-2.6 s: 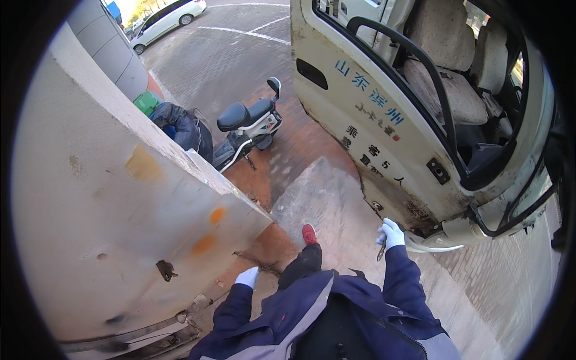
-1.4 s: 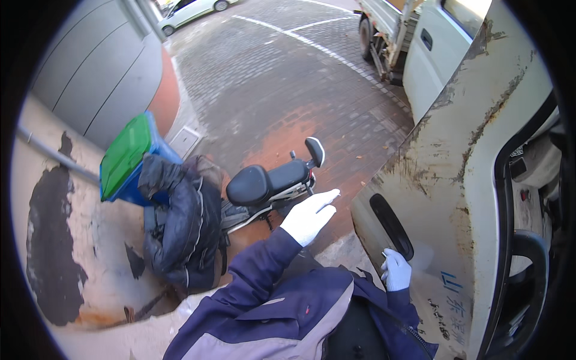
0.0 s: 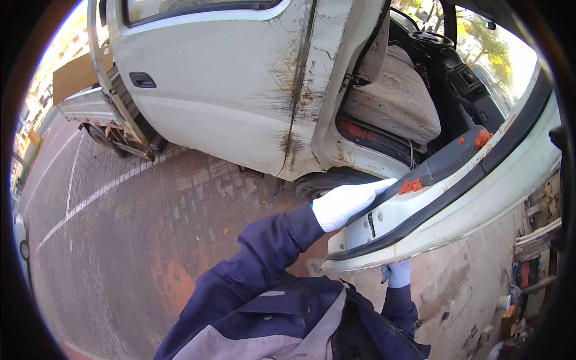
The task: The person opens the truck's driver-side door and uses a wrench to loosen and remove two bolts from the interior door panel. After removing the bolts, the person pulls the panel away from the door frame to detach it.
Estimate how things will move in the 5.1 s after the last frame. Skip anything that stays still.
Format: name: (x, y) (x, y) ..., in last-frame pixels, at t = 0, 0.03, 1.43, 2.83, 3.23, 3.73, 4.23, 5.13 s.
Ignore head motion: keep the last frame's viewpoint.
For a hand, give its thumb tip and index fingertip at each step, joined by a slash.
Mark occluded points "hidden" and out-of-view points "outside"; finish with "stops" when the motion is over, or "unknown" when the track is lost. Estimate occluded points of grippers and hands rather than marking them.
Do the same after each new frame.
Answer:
white truck door with gray inner panel: (441, 200) (442, 202) (455, 307) stops
chrome ratchet socket wrench: hidden hidden (413, 315) (449, 259) (482, 310) (490, 306) (485, 316) (477, 324)
left hand: (379, 194)/(392, 183) (378, 192)/(392, 183) (419, 301)/(437, 299) (447, 262)/(456, 265) (469, 297)/(483, 314) (478, 299)/(490, 311) (480, 303)/(487, 313) (466, 317)/(491, 325)
right hand: (388, 257)/(383, 262) (387, 257)/(382, 262) (401, 303)/(409, 303) (436, 283)/(437, 282) (430, 280)/(433, 278) (430, 279)/(432, 274) (432, 281)/(435, 275) (432, 296)/(433, 296)

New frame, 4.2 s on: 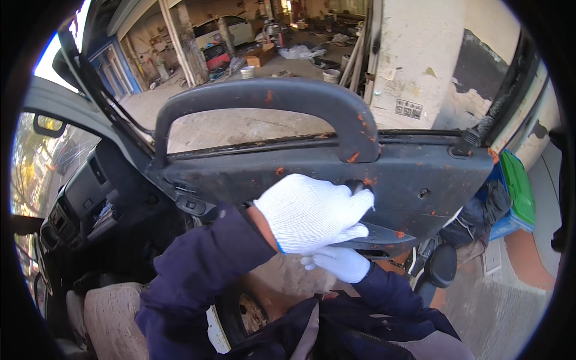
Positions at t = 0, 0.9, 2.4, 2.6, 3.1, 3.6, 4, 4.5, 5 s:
chrome ratchet socket wrench: (369, 205) (378, 209) (386, 201) (387, 197) (377, 206) (367, 215) (382, 232) (355, 194) (357, 196)
left hand: (356, 227)/(363, 200) (371, 230)/(374, 179) (373, 216)/(373, 219) (375, 215)/(360, 192) (378, 218)/(371, 192) (366, 216)/(370, 201) (346, 203)/(370, 198) (342, 202)/(354, 195) (326, 198)/(344, 179)
right hand: (315, 259)/(303, 253) (326, 243)/(319, 232) (410, 209)/(388, 193) (411, 213)/(394, 195) (409, 223)/(394, 199) (379, 246)/(390, 216) (402, 246)/(405, 224) (348, 207)/(359, 180) (343, 214)/(341, 176)

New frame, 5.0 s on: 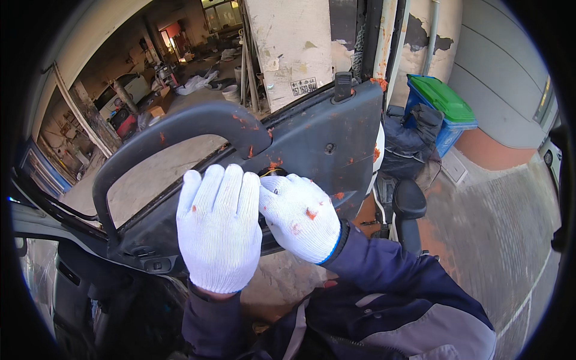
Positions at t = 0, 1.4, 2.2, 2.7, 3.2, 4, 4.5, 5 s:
white truck door with gray inner panel: (248, 166) (248, 166) (212, 170) (200, 150) (196, 153) (185, 147) (196, 144) (206, 147)
chrome ratchet socket wrench: (268, 191) (300, 202) (261, 141) (233, 111) (242, 108) (248, 115) (240, 115) (255, 103)
left hand: (242, 207)/(246, 184) (299, 220)/(295, 206) (274, 163)/(271, 162) (253, 131)/(249, 128) (251, 132)/(251, 128) (233, 113)/(237, 98) (230, 113)/(232, 101) (229, 111)/(229, 104)
right hand: (268, 211)/(247, 182) (298, 208)/(287, 176) (265, 144)/(253, 122) (230, 113)/(229, 100) (233, 115)/(245, 111) (247, 122)/(252, 116) (247, 114)/(236, 129) (244, 102)/(239, 110)

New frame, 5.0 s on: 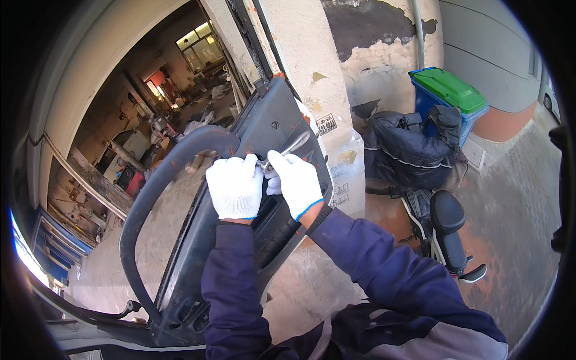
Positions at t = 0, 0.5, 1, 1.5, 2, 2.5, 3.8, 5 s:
white truck door with gray inner panel: (239, 220) (251, 220) (251, 222) (252, 224) (251, 225) (253, 221) (212, 251) (208, 248)
chrome ratchet socket wrench: (284, 153) (243, 167) (232, 182) (230, 181) (230, 176) (237, 167) (292, 128) (296, 129)
left hand: (254, 168)/(252, 161) (249, 166)/(247, 163) (243, 164)/(239, 168) (244, 162)/(243, 165) (243, 163)/(241, 164) (246, 162)/(245, 159) (264, 157)/(262, 157) (263, 161)/(261, 157)
right hand: (271, 155)/(266, 166) (257, 172)/(254, 160) (257, 176)/(254, 163) (253, 176)/(257, 164) (254, 172)/(255, 164) (257, 172)/(257, 160) (280, 151)/(283, 145) (278, 153)/(280, 150)

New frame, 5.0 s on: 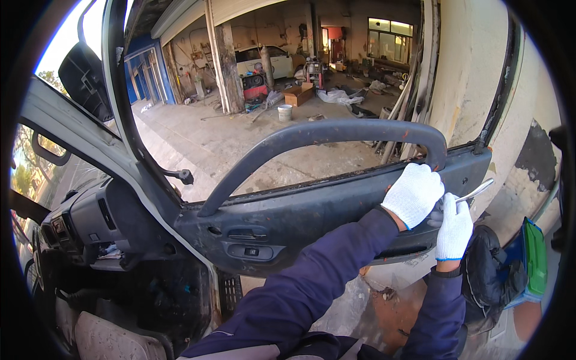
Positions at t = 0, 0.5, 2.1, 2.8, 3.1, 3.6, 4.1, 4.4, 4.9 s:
white truck door with gray inner panel: (328, 209) (324, 211) (362, 203) (382, 212) (387, 216) (378, 217) (372, 206) (374, 206) (377, 204)
chrome ratchet socket wrench: (468, 196) (467, 197) (451, 189) (429, 218) (423, 214) stops
left hand: (434, 194)/(433, 190) (435, 195)/(433, 192) (427, 185)/(435, 183) (423, 189)/(428, 184) (421, 189)/(424, 185) (424, 192)/(425, 188) stops
right hand: (444, 200)/(444, 197) (443, 199)/(442, 199) (433, 201)/(437, 195) (422, 216)/(411, 216) (414, 213)/(404, 214) stops

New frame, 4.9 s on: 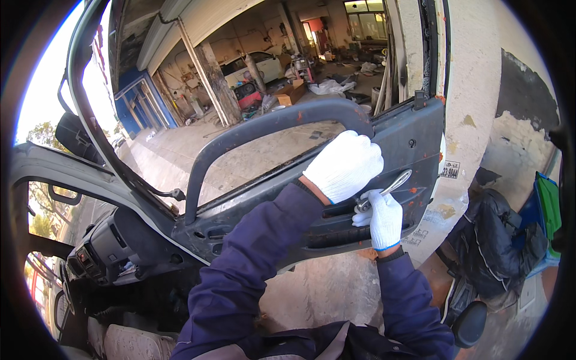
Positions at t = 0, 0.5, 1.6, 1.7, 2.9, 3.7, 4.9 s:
white truck door with gray inner panel: (315, 189) (304, 196) stops
left hand: (369, 167)/(372, 164) (369, 167)/(372, 163) (378, 163)/(376, 163) (378, 163)/(376, 164) (380, 163)/(376, 163) (377, 166)/(375, 165) (370, 168)/(370, 165)

